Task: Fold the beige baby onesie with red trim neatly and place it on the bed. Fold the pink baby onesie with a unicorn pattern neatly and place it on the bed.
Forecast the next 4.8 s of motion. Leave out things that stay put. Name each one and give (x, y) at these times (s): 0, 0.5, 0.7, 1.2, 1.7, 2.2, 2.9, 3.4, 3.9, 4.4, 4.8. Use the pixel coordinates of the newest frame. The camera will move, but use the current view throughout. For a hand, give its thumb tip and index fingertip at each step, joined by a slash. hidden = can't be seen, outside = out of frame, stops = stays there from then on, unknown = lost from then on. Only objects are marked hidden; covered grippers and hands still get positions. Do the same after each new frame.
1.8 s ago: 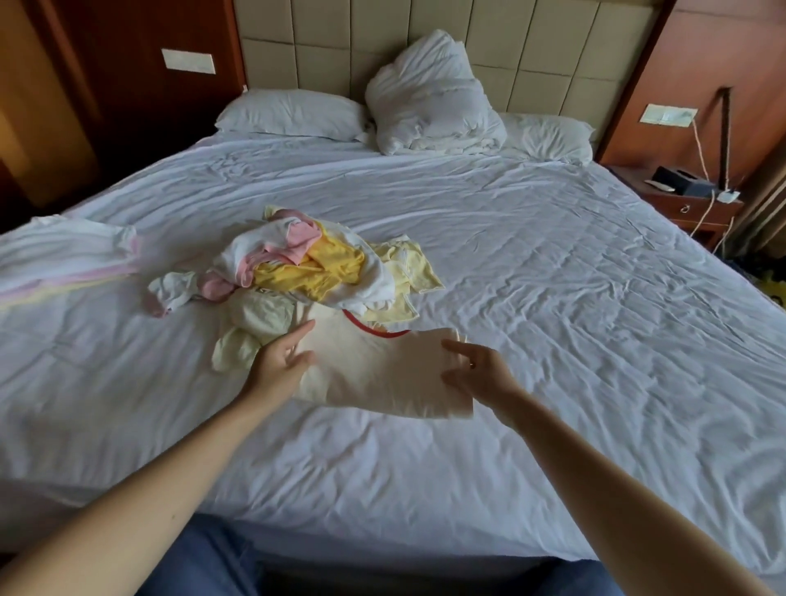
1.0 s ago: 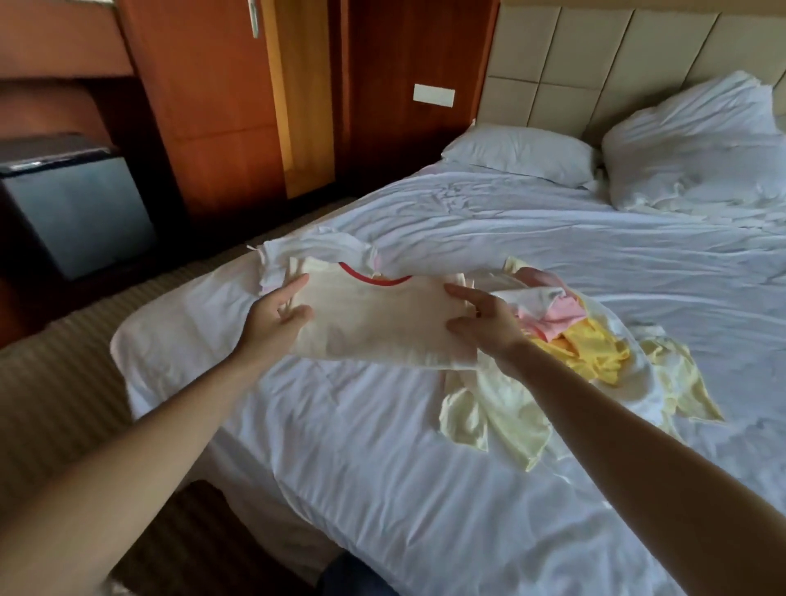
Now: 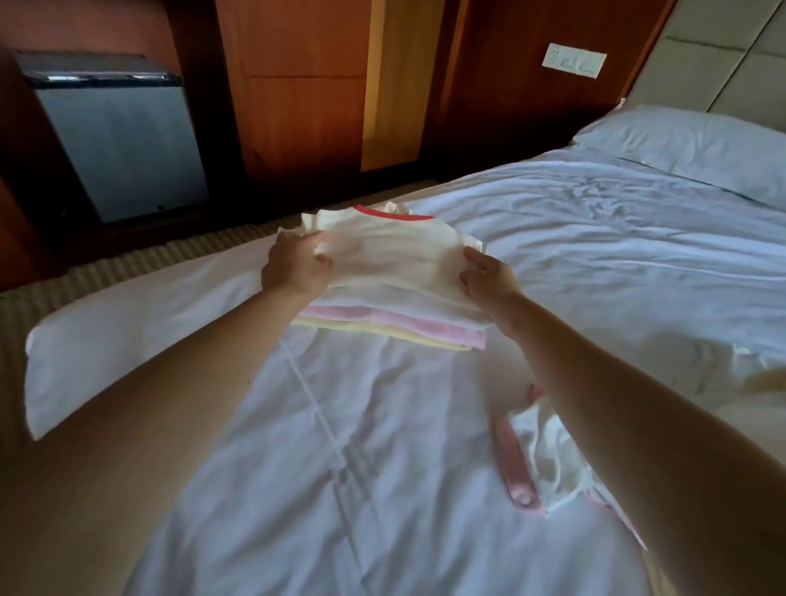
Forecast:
beige onesie with red trim: (393, 254) (438, 270) stops
pink and white unicorn onesie: (559, 455) (559, 455) (559, 455) (724, 458) outside hidden outside outside outside hidden hidden
left hand: (323, 256)/(324, 237) (448, 320)/(427, 281) (615, 419)/(599, 359) outside unknown
right hand: (469, 272)/(464, 246) (535, 347)/(528, 303) (771, 474)/(730, 384) outside unknown

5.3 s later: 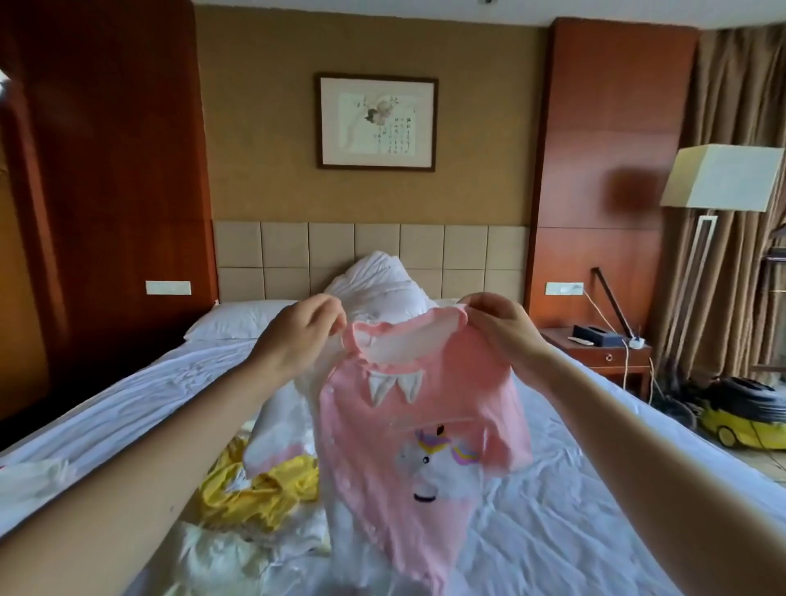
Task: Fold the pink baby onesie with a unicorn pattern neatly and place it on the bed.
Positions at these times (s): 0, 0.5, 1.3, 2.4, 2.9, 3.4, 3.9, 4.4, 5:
pink and white unicorn onesie: (405, 455) (420, 484) (402, 468) (440, 521) (436, 531) (452, 510) (528, 582) (489, 567) outside
left hand: (337, 305)/(343, 328) (369, 360)/(341, 382) (366, 326)/(352, 355) (366, 387)/(347, 398) (377, 393)/(371, 399) (376, 316)/(365, 324) (369, 119)/(330, 148) (415, 334)/(388, 342) (425, 476)/(414, 478)
right hand: (463, 311)/(456, 313) (482, 357)/(478, 350) (473, 329)/(471, 341) (497, 369)/(493, 378) (504, 393)/(493, 397) (546, 317)/(535, 320) (672, 134)/(649, 139) (550, 333)/(546, 333) (500, 487)/(505, 493)

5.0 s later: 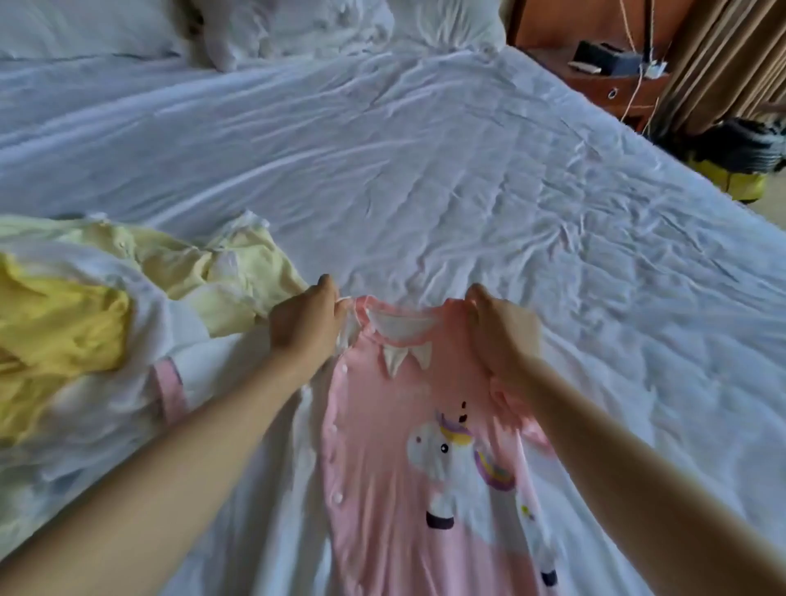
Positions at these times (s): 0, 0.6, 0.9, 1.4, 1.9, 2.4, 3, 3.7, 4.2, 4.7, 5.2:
pink and white unicorn onesie: (411, 467) (421, 487) (438, 536) (446, 533) (442, 534) (438, 514) (420, 502) (401, 503) (383, 501) (400, 510) (408, 500)
left hand: (348, 293)/(329, 296) (415, 345)/(410, 321) (486, 403)/(493, 365) (552, 379)/(544, 351) (571, 392)/(544, 340) (425, 307)/(451, 320) (381, 366)/(383, 313) (283, 440)/(292, 403) (264, 461)/(272, 412) (281, 418)/(302, 405) (377, 378)/(373, 333)
right hand: (469, 300)/(476, 305) (549, 334)/(529, 322) (572, 407)/(577, 405) (662, 388)/(660, 370) (639, 392)/(655, 358) (485, 286)/(500, 271) (460, 376)/(462, 336) (328, 372)/(305, 339) (205, 381)/(173, 370) (384, 300)/(360, 318) (428, 360)/(416, 331)

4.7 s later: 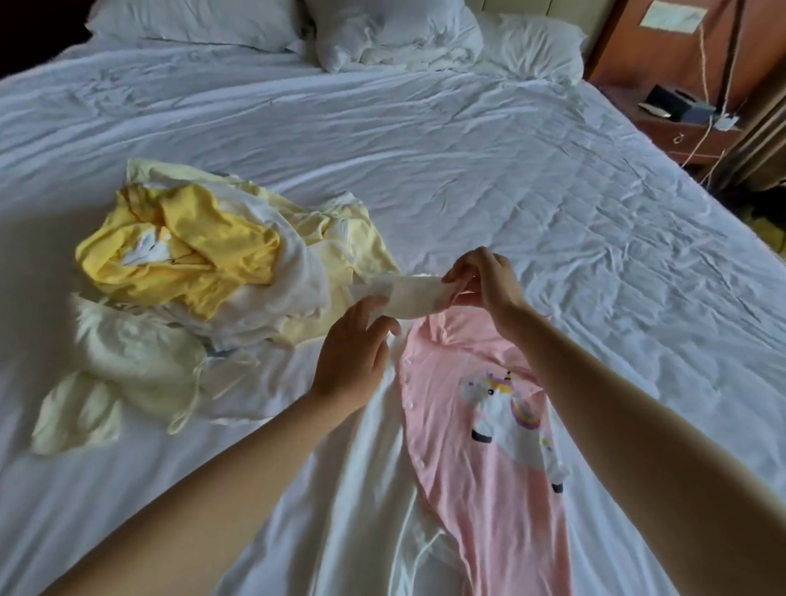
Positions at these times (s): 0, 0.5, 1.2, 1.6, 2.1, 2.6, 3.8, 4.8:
pink and white unicorn onesie: (452, 424) (448, 433) (443, 440) (443, 440) (443, 440) (449, 469) (464, 478) (461, 422)
left hand: (379, 339)/(392, 336) (442, 333)/(443, 300) (422, 461)/(422, 397) (374, 583)/(348, 492) outside/(331, 571) outside (333, 498)/(319, 486) (431, 468)/(432, 411)
right hand: (469, 269)/(452, 277) (484, 327)/(477, 305) (446, 468)/(464, 395) (456, 561)/(463, 474) outside/(450, 546) outside (409, 523)/(411, 523) (444, 424)/(443, 426)

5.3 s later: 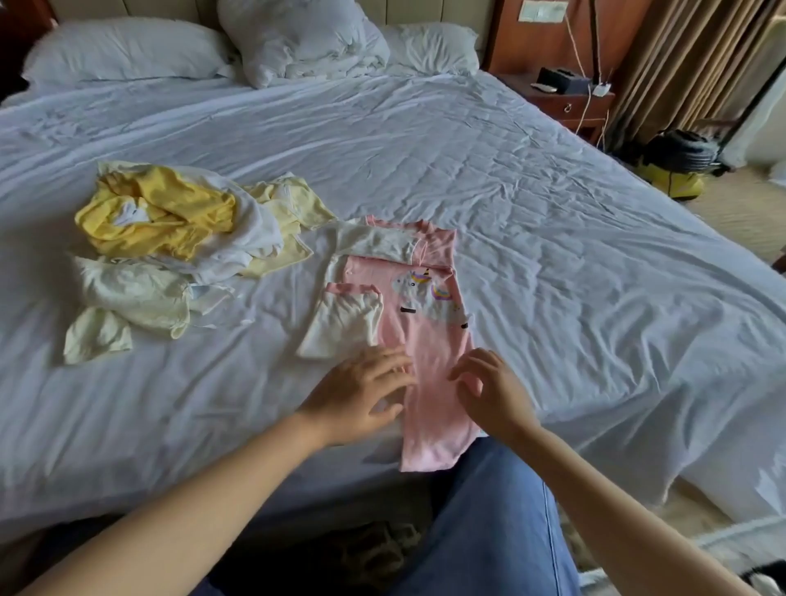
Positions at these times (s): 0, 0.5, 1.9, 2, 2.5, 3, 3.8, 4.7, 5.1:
pink and white unicorn onesie: (399, 307) (406, 323) (401, 283) (399, 287) (392, 288) (393, 292) (397, 256) (393, 269) (393, 269)
left hand: (401, 404)/(413, 380) (415, 443)/(419, 436) (406, 300)/(388, 299) (401, 306)/(385, 295) (353, 349)/(354, 320) (325, 332)/(346, 329) (321, 218)/(318, 217) (375, 232)/(377, 226) (392, 276)/(376, 243)
right hand: (463, 385)/(449, 381) (469, 437)/(445, 417) (455, 297)/(458, 299) (451, 304)/(457, 299) (434, 366)/(429, 339) (467, 340)/(435, 337) (473, 216)/(469, 217) (421, 236)/(428, 225) (398, 275)/(405, 250)

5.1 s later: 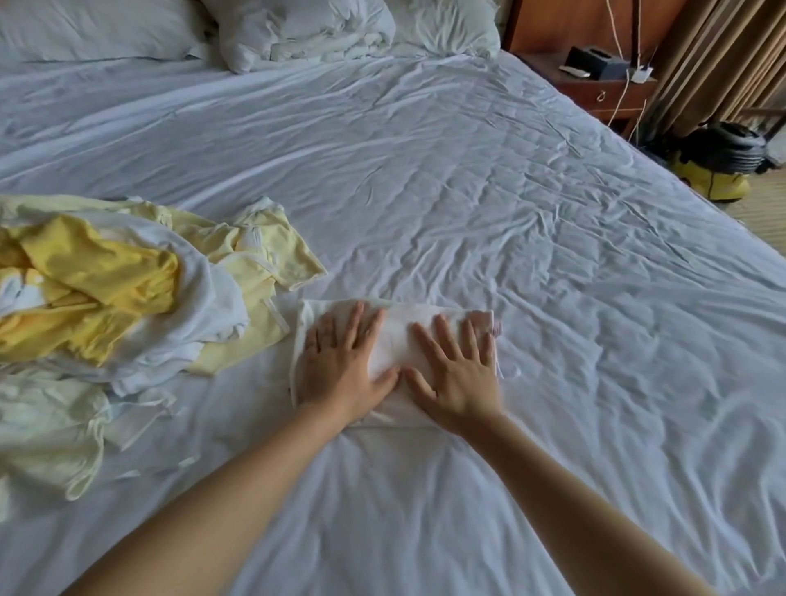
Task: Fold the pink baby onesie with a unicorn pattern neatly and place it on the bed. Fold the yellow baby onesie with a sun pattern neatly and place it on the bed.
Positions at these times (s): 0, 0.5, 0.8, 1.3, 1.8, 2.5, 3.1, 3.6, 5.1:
pink and white unicorn onesie: (397, 360) (397, 360) (397, 360) (403, 363) (332, 403) outside outside outside outside
left hand: (398, 369)/(377, 314) (360, 348)/(340, 311) (343, 348)/(310, 321) (343, 343)/(333, 313) (237, 379)/(238, 333) outside outside outside outside
right hand: (406, 371)/(417, 325) (450, 353)/(454, 320) (469, 369)/(475, 333) (466, 365)/(463, 326) (427, 382)/(419, 330) outside outside outside outside

